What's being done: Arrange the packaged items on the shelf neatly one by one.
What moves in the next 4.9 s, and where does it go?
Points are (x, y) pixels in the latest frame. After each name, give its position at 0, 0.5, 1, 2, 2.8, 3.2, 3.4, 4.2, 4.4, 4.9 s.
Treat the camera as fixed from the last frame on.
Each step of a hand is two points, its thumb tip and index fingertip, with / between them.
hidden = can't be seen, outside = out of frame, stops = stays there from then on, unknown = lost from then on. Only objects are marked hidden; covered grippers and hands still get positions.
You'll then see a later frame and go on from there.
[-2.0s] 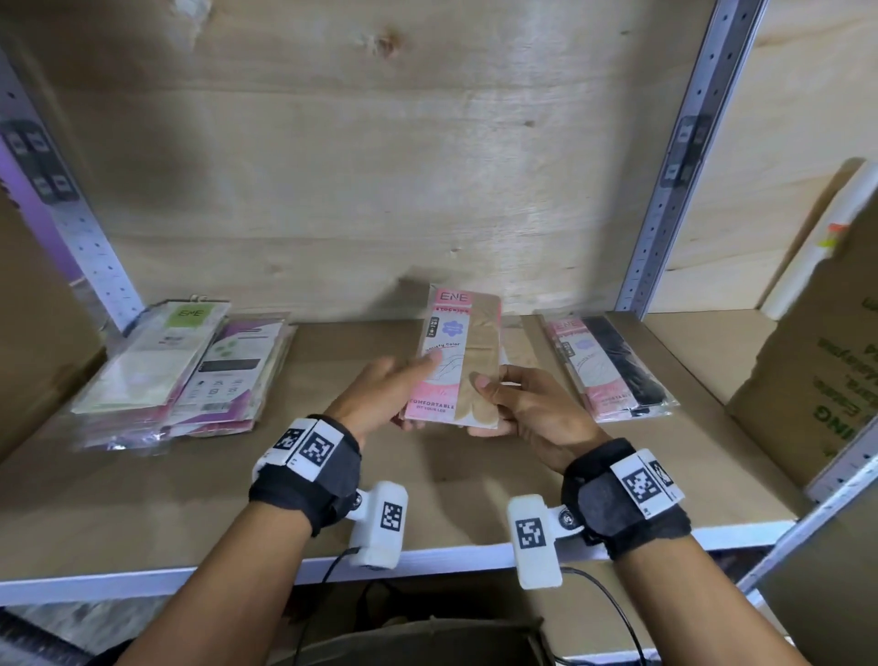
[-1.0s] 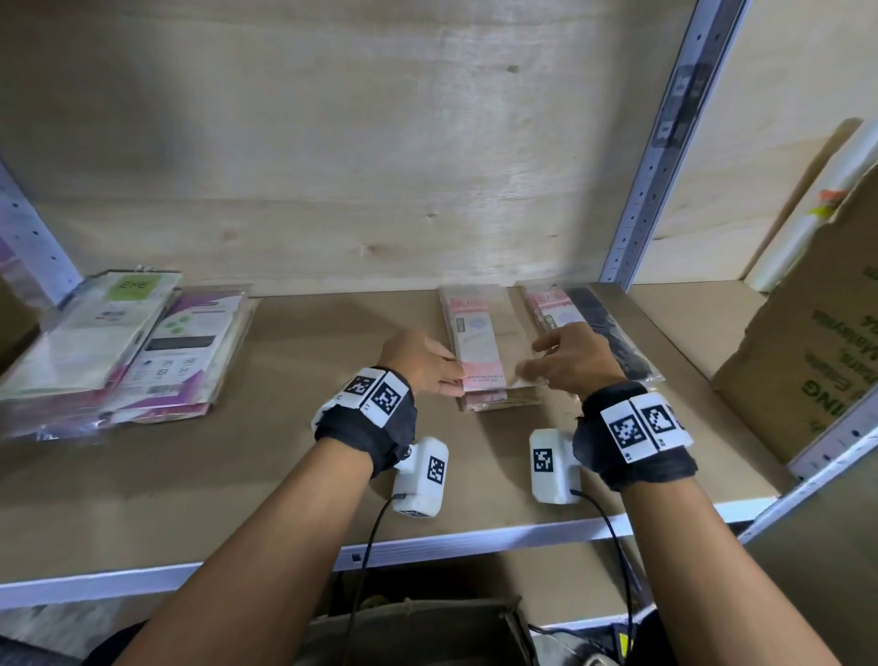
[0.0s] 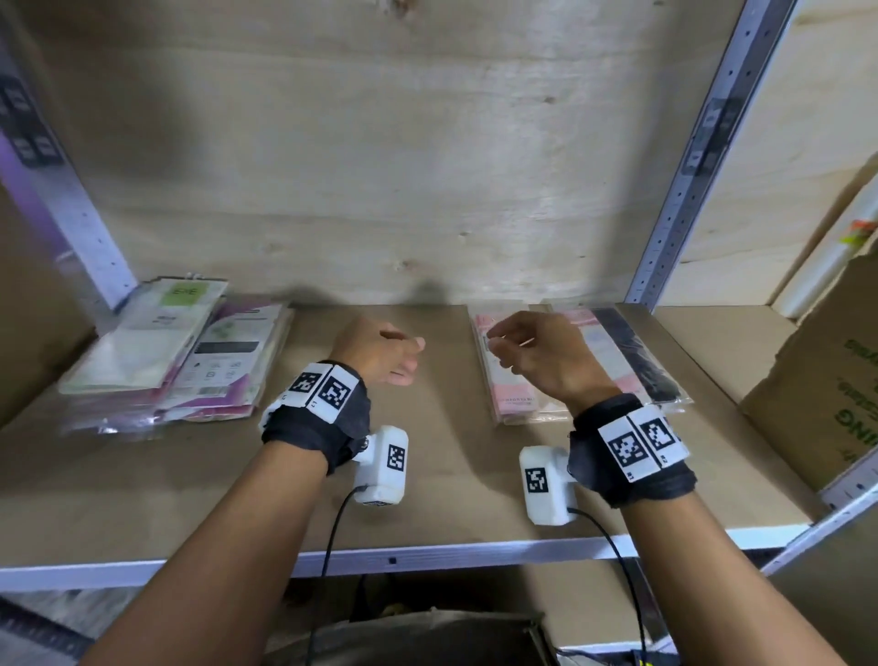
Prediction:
purple-label stocking packet: (228, 354) (218, 357) (232, 364) (403, 324) (463, 349) (447, 350) (437, 352) (450, 357) (443, 355) (433, 344)
left hand: (422, 345)/(412, 348) (168, 329)/(171, 332) (202, 340)/(204, 344) (378, 319)/(381, 310) (340, 272)/(352, 336) (326, 276)/(338, 334) (320, 283)/(331, 323) (324, 282)/(327, 335) (325, 283)/(339, 319) (267, 273)/(321, 297)
right hand: (491, 341)/(489, 340) (221, 366)/(267, 364) (270, 382)/(288, 373) (483, 337)/(479, 357) (535, 344)/(516, 355) (520, 356)/(498, 359) (512, 360)/(491, 365) (526, 359)/(505, 360) (517, 363)/(496, 364) (517, 355)/(496, 352)

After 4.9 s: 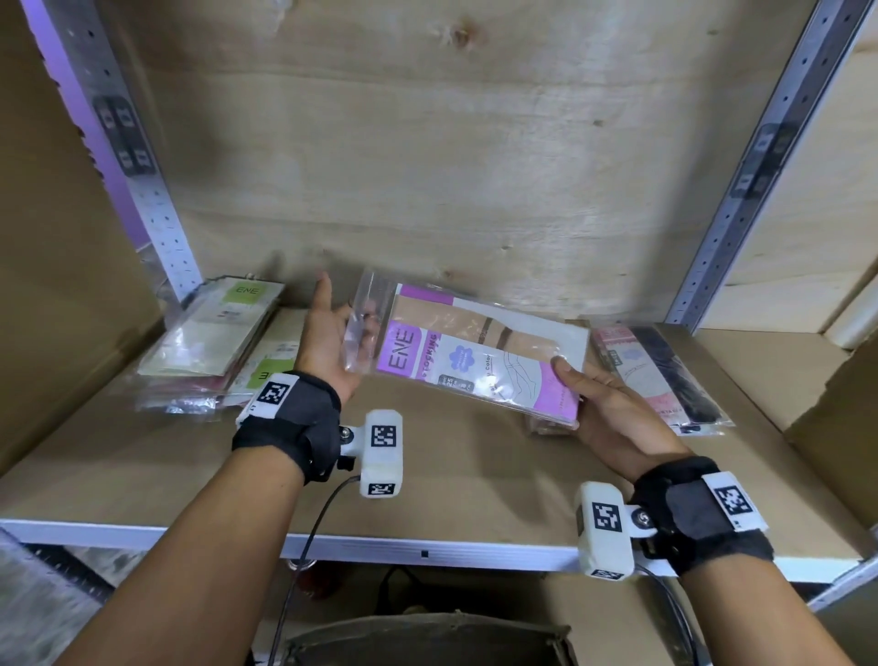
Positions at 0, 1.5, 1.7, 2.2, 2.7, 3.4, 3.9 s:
purple-label stocking packet: (475, 350) (480, 361) (472, 349) (451, 370) (461, 370) (464, 351) (464, 351)
left hand: (327, 275)/(373, 300) (458, 405)/(447, 391) (449, 394)/(437, 378) (428, 411)/(412, 391) (441, 408)/(430, 391) (320, 333)/(314, 336) (195, 349)/(189, 354)
right hand: (556, 366)/(534, 362) (502, 399)/(523, 393) (496, 389)/(515, 373) (481, 407)/(494, 395) (478, 407)/(488, 396) (392, 360)/(393, 363) (262, 380)/(315, 364)

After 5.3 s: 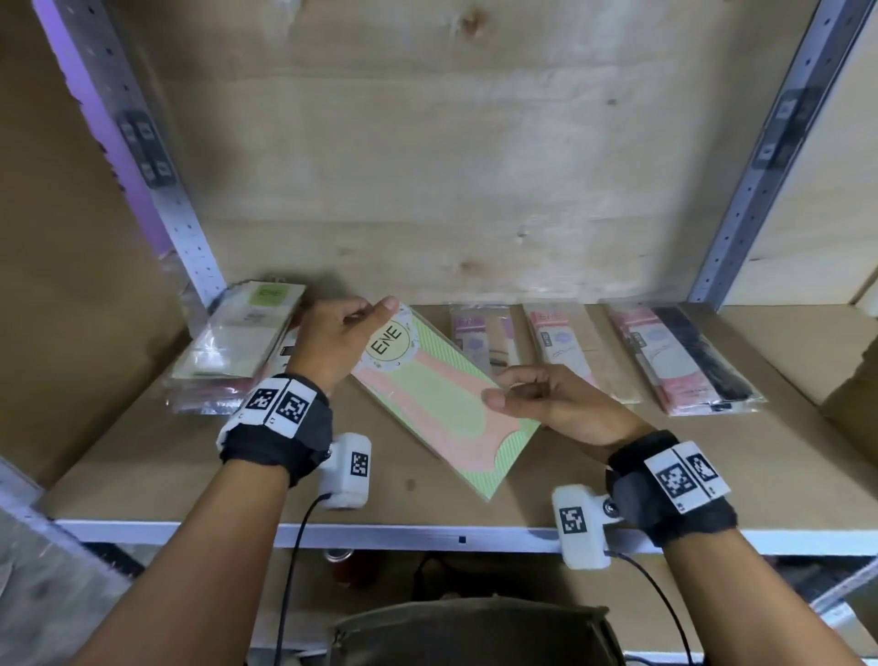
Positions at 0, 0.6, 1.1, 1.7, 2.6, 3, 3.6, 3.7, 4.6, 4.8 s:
green packet of pink foot socks: (439, 398) (449, 364) (450, 395) (498, 448) (489, 353) (466, 351) (388, 354) (383, 360) (392, 373) (392, 373)
left hand: (392, 298)/(375, 331) (397, 299)/(408, 320) (428, 335)/(434, 337) (492, 381)/(485, 386) (461, 375)/(458, 379) (435, 381)/(433, 387) (370, 392)/(348, 387) (368, 394)/(345, 386) (328, 341)/(326, 339) (286, 328)/(290, 318)
right hand: (492, 398)/(482, 399) (498, 386)/(502, 390) (479, 398)/(475, 402) (512, 369)/(504, 372) (500, 401)/(485, 386) (493, 392)/(493, 394) (414, 379)/(426, 378) (409, 386)/(424, 378) (403, 363)/(418, 355) (337, 364)/(351, 372)

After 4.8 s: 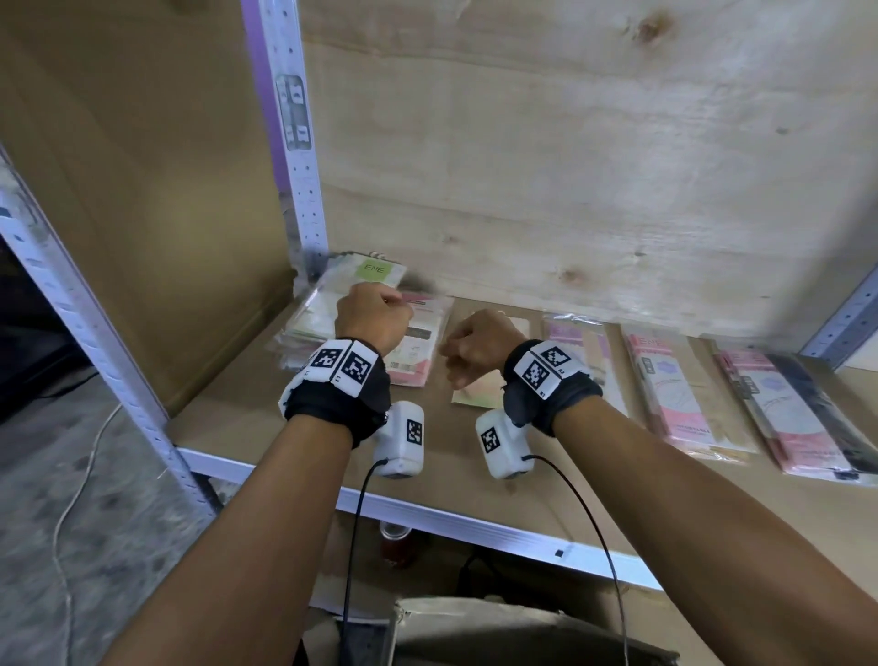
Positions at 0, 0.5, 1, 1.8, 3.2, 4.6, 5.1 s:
pink-label beige stocking packet: (417, 338) (399, 334) (433, 302) (593, 342) (624, 360) (587, 354) (617, 324)
left hand: (407, 308)/(409, 298) (373, 303)/(382, 300) (429, 263)/(415, 299) (560, 330)/(551, 325) (510, 281)/(520, 315) (479, 271)/(516, 275) (516, 281)/(540, 327)
right hand: (442, 351)/(451, 362) (406, 365)/(438, 350) (478, 323)/(474, 317) (658, 361)/(664, 344) (696, 370)/(675, 381) (664, 374)/(644, 375) (667, 377)/(659, 372)

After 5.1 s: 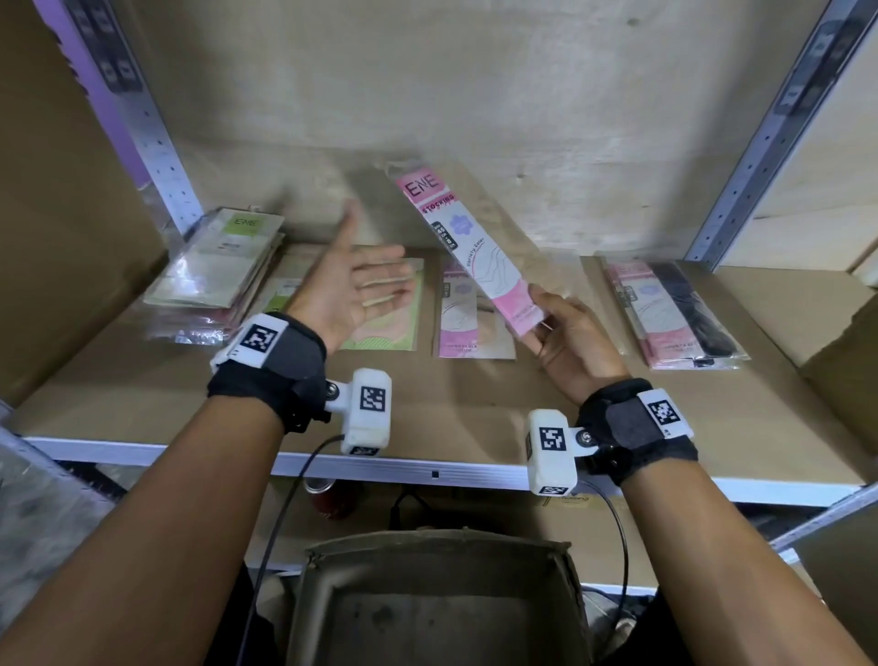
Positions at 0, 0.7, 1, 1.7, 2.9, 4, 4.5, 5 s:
pink-label beige stocking packet: (473, 244) (471, 259) (467, 258) (519, 247) (564, 290) stops
green packet of beige foot socks: (288, 284) (288, 284) (288, 284) (288, 284) (288, 284) (280, 287) (284, 252) (383, 211)
left hand: (360, 210)/(404, 258) (465, 319)/(461, 286) (446, 300)/(453, 287) (491, 291)/(479, 281) (547, 321)/(530, 321) (227, 244)/(235, 249) (220, 266)/(258, 229) (352, 196)/(345, 211)
right hand: (531, 293)/(526, 289) (488, 314)/(483, 316) (503, 305)/(497, 315) (554, 293)/(561, 299) (616, 321)/(621, 309) (289, 272)/(306, 279) (322, 246)/(325, 236) (435, 199)/(415, 211)

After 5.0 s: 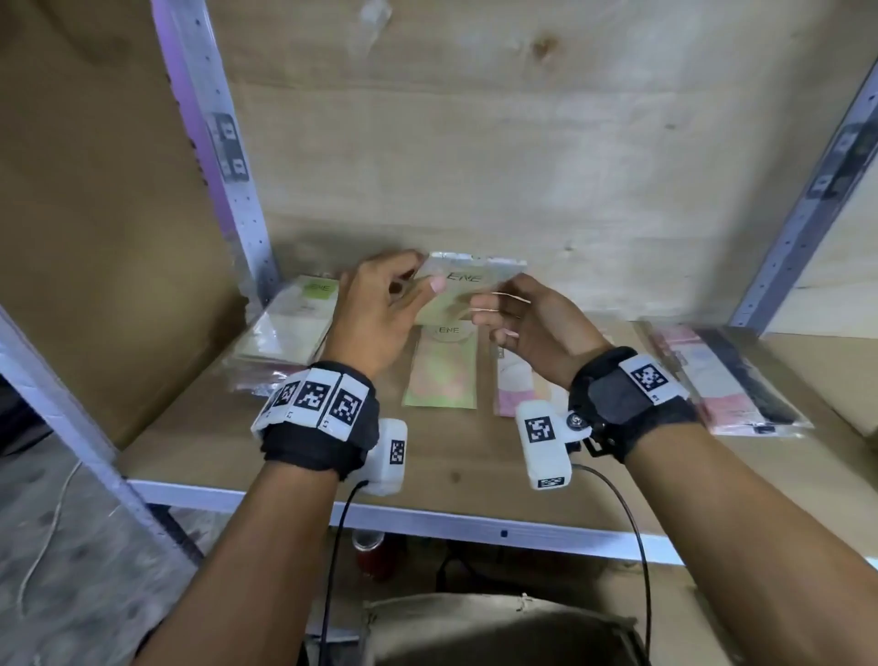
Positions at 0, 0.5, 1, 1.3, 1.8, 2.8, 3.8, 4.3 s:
green packet of beige foot socks: (466, 286) (498, 342) (522, 381) (535, 378) (541, 364) (499, 376) (538, 417) (585, 395)
left hand: (444, 274)/(434, 285) (459, 292)/(452, 283) (466, 301)/(452, 339) (480, 304)/(490, 333) (490, 298)/(496, 334) (484, 318)/(484, 322) (550, 346)/(536, 359) (559, 376)/(548, 392)
right hand: (507, 274)/(489, 284) (552, 366)/(548, 375) (586, 372)/(579, 385) (602, 366)/(586, 373) (584, 388)/(587, 383) (558, 415)/(551, 413) (574, 382)/(547, 390) (615, 369)/(605, 369)

